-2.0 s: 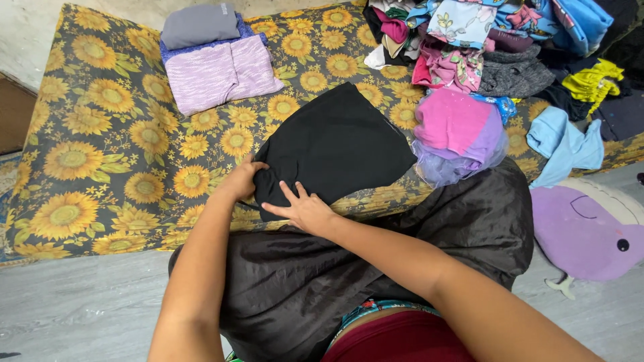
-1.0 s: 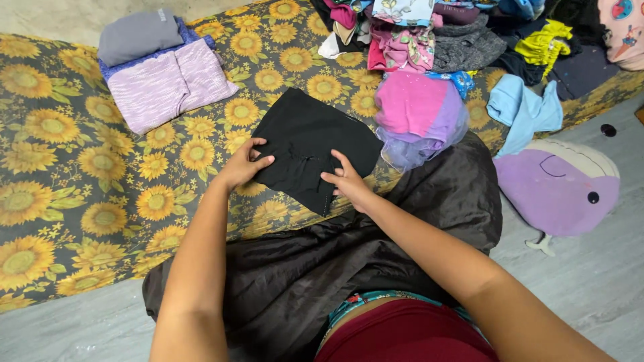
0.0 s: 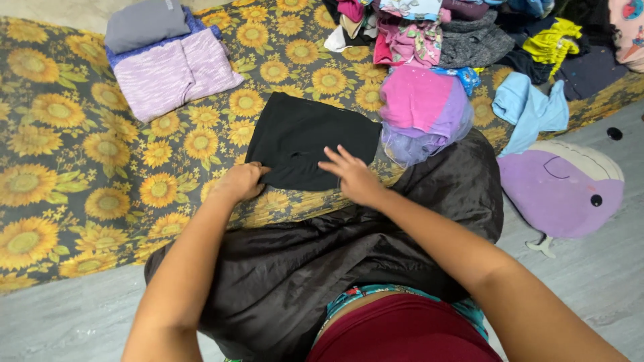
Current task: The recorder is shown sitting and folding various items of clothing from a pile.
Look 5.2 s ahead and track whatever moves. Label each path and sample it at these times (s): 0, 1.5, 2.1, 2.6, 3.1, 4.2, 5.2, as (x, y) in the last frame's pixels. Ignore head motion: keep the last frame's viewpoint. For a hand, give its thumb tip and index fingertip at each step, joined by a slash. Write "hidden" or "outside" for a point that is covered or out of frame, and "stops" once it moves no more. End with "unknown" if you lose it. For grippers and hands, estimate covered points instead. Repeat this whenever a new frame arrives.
black garment: (314, 141) (309, 151) (303, 154) (299, 158) (276, 142) hidden (78, 73)
left hand: (261, 186)/(270, 167) (266, 144)/(256, 149) (263, 145)/(267, 152) (274, 155)/(264, 148) (238, 141)/(238, 136) (175, 127)/(171, 126) (222, 118)/(219, 113)
right hand: (345, 180)/(320, 165) (348, 132)/(367, 110) (332, 128)/(330, 120) (328, 139)/(344, 117) (311, 121)/(309, 116) unknown

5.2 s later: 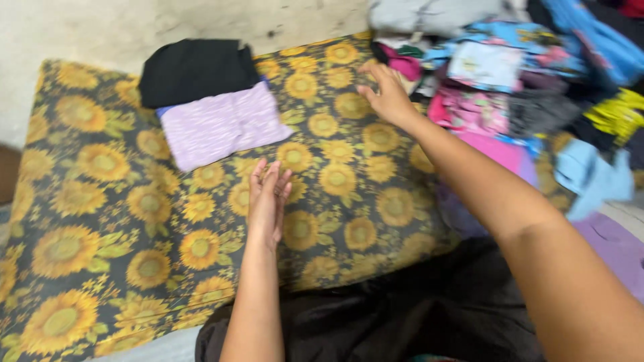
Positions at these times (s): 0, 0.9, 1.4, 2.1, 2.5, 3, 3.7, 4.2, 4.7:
blue floral garment: (493, 56) (493, 56) (493, 56) (498, 107) (367, 333) (376, 246) (353, 289) (365, 299) (363, 280)
left hand: (274, 169)/(266, 160) (343, 244)/(337, 227) (333, 262)/(326, 246) (340, 258)/(331, 239) (354, 258)/(337, 220) (300, 239)/(295, 227) (317, 216)/(301, 198) (325, 240)/(307, 206) (278, 280)/(263, 248)
right hand: (361, 90)/(361, 71) (510, 164)/(512, 151) (459, 150)/(453, 136) (479, 118)/(480, 115) outside (532, 137)/(533, 127) (332, 309)/(336, 236) (348, 260)/(351, 253) (455, 154)/(443, 161)

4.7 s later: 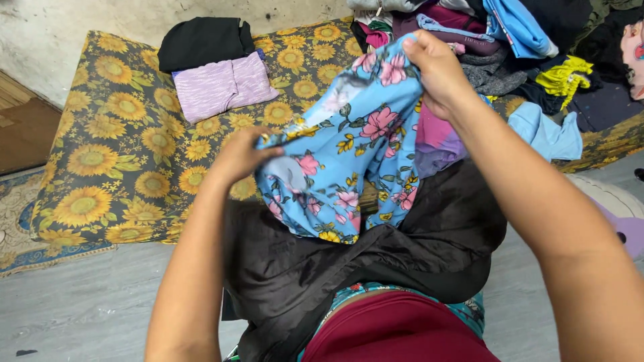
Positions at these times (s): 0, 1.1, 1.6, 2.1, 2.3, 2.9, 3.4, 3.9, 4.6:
blue floral garment: (344, 156) (322, 173) (320, 159) (273, 41) (311, 103) (317, 134) (318, 148) (318, 137) (313, 145)
left hand: (282, 153)/(273, 133) (256, 143)/(262, 128) (252, 139)/(247, 120) (191, 25)/outside (270, 174)/(278, 151) (287, 203)/(291, 190) (283, 213)/(294, 209) (277, 161)/(267, 162) (280, 186)/(260, 179)
right hand: (403, 42)/(397, 51) (366, 169)/(356, 127) (365, 83)/(355, 85) (407, 0)/outside (401, 139)/(382, 121) (396, 162)/(376, 151) (393, 167)/(381, 165) (366, 142)/(375, 134) (365, 158)/(370, 139)

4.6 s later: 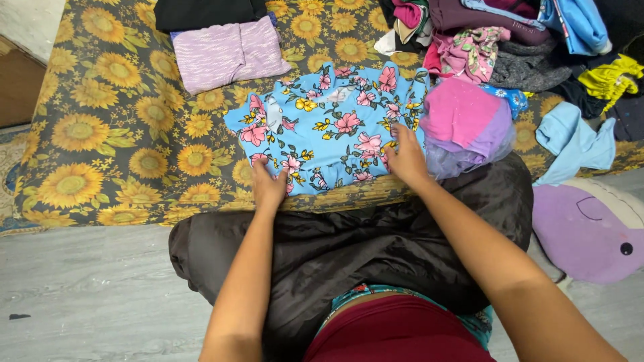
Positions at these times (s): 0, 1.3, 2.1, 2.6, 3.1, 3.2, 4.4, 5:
blue floral garment: (327, 129) (369, 116) (325, 139) (317, 146) (324, 146) (321, 149) (318, 146) (334, 143)
left hand: (288, 171)/(265, 162) (403, 171)/(410, 136) (235, 150)/(236, 139) (287, 171)/(265, 164) (287, 181)/(266, 166) (288, 178)/(267, 167) (284, 168)/(261, 168) (306, 160)/(313, 155)
right hand: (386, 148)/(394, 126) (415, 148)/(416, 139) (343, 195)/(336, 191) (329, 147)/(322, 143) (344, 121)/(339, 124) (333, 127)/(337, 128) (368, 134)/(370, 126) (366, 146)/(355, 152)

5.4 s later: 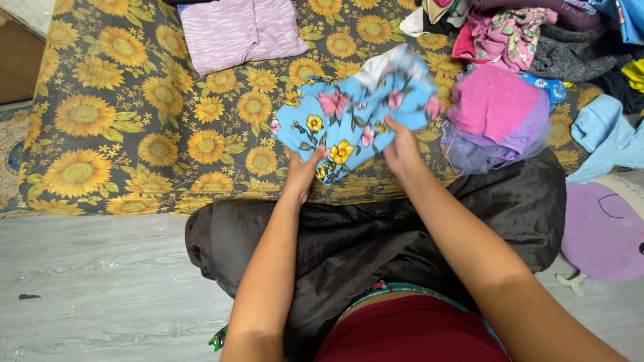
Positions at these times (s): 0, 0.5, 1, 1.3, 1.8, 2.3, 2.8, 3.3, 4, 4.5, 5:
blue floral garment: (352, 116) (351, 120) (360, 117) (356, 136) (371, 125) (373, 123) (331, 117) (235, 98) (191, 73) (198, 89) (225, 102)
left hand: (322, 147)/(306, 135) (327, 161)/(298, 149) (337, 183)/(309, 150) (315, 160)/(302, 132) (339, 128)/(335, 128) (341, 130)/(314, 114) (308, 127)/(276, 115) (209, 106)/(174, 94) (205, 96)/(174, 88) (238, 105)/(212, 92) (308, 128)/(298, 111)
right hand: (388, 114)/(385, 107) (347, 152)/(363, 116) (346, 167)/(345, 146) (373, 179)/(371, 162) (388, 118)/(398, 104) (389, 130)/(439, 111) (347, 128)/(364, 111) (264, 108)/(276, 94) (231, 79)/(241, 59) (278, 142)/(278, 118) (436, 120)/(440, 108)

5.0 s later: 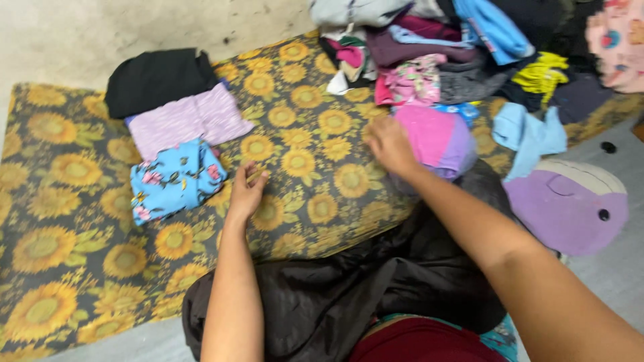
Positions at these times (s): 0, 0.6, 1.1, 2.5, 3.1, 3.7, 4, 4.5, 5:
pink floral shorts: (415, 80) (415, 80) (410, 59) (331, 123) (336, 106) (327, 152) (327, 150) (325, 150) (336, 159)
left hand: (266, 174)/(254, 162) (317, 195)/(308, 181) (318, 194)/(308, 179) (237, 81)/(242, 77) (258, 108)/(258, 96) (333, 215)/(331, 194) (328, 209)/(331, 194) (323, 204)/(324, 197) (305, 194)/(307, 190)
right hand: (370, 140)/(370, 130) (421, 69)/(418, 54) (432, 52)/(428, 48) (391, 102)/(380, 90) (393, 135)/(388, 118) (381, 212)/(363, 180) (390, 189)/(372, 175) (402, 151)/(396, 147) (368, 122)/(362, 119)

